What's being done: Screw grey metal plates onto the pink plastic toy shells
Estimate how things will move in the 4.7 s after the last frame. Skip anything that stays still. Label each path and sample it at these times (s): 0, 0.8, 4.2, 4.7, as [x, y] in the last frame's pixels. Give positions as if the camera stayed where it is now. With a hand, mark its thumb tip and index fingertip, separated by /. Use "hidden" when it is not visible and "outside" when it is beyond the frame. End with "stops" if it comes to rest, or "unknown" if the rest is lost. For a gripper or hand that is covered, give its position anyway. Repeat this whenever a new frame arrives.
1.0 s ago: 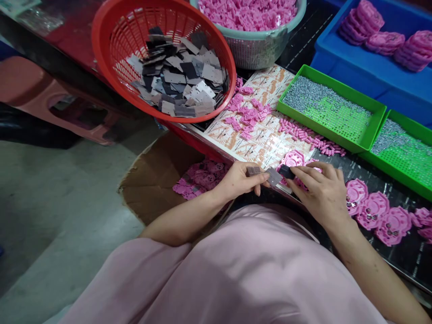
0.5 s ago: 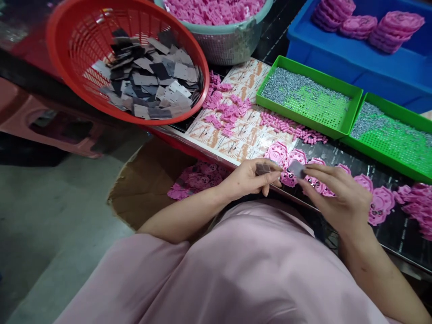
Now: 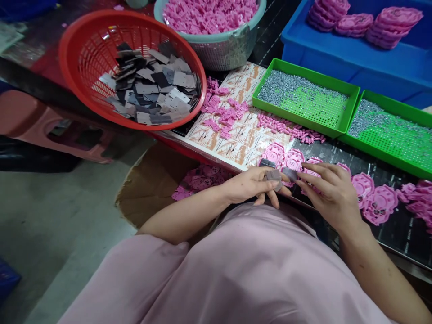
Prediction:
grey metal plate: [273, 176] [313, 204] [310, 186] [310, 186]
grey metal plate: hidden hidden [356, 190] [333, 189]
black rectangular plate: hidden hidden [137, 56] [168, 51]
left hand: [288, 184]/[288, 183] [324, 200]/[308, 197] [144, 71]/[137, 58] unknown
right hand: [301, 183]/[298, 175] [328, 215]/[325, 207] [359, 200]/[365, 188] [345, 198]/[350, 181]

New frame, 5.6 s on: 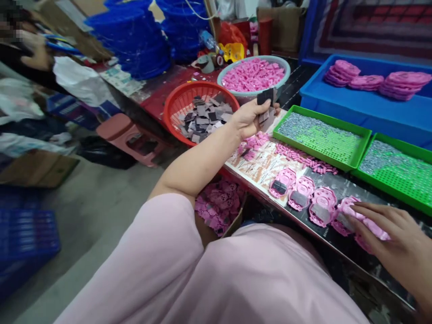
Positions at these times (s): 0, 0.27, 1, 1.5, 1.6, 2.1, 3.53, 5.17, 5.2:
black rectangular plate: [266, 96] [217, 99] [238, 117] [355, 198] [371, 213] [382, 226] [396, 245] [400, 252] [398, 251]
grey metal plate: hidden hidden [280, 133] [370, 222] [382, 230] [383, 241] hidden hidden hidden
left hand: [268, 103]/[273, 97] [219, 100]/[226, 92] [245, 119]/[244, 118] [369, 215]/[357, 209] [387, 232]/[368, 227] [410, 249]/[392, 248] [391, 252]/[368, 247] [399, 258]/[393, 245] [398, 259]/[391, 244]
right hand: [355, 223]/[350, 209] [297, 175]/[294, 169] [276, 132]/[278, 129] [384, 235]/[375, 232] [397, 248]/[387, 242] [396, 257]/[394, 245] outside unknown

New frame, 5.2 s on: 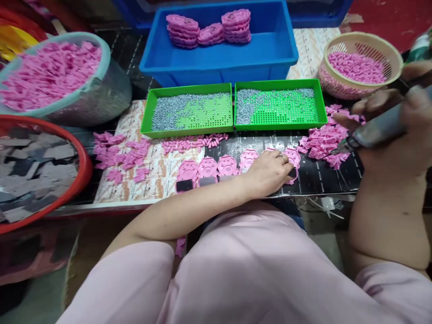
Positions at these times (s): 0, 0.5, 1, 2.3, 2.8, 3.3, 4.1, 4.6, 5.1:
grey electric screwdriver: [385, 126] [399, 132] [405, 53] [370, 104] [368, 74] [366, 48] [373, 93] [360, 116] hidden
left hand: [292, 178]/[288, 169] [287, 172]/[284, 169] [283, 157]/[279, 155] [281, 156]/[282, 154] [283, 158]/[281, 156] stops
right hand: [411, 94]/[405, 73] [356, 151]/[380, 104] [373, 29]/[390, 39] [328, 100]/[356, 74] unknown

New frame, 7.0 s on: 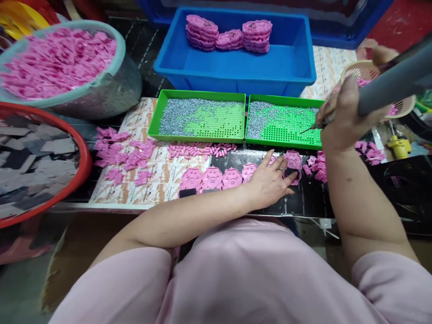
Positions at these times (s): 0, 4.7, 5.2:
left hand: [293, 191]/[296, 172] [276, 178]/[274, 175] [276, 180]/[271, 171]

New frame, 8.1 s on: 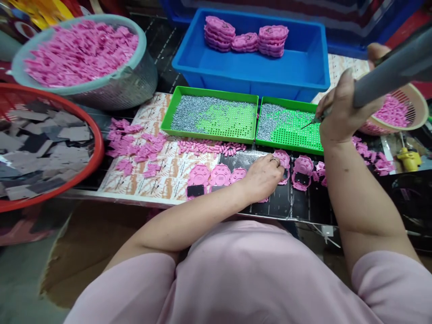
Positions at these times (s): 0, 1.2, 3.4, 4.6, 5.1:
grey electric screwdriver: [381, 79] [368, 167] [378, 175] hidden hidden
left hand: [281, 177]/[277, 173] [287, 176]/[277, 174] [285, 181]/[280, 179] [282, 183]/[280, 171] [282, 192]/[286, 182]
right hand: [355, 67]/[368, 64] [384, 133]/[352, 164] [339, 162]/[350, 147] unknown

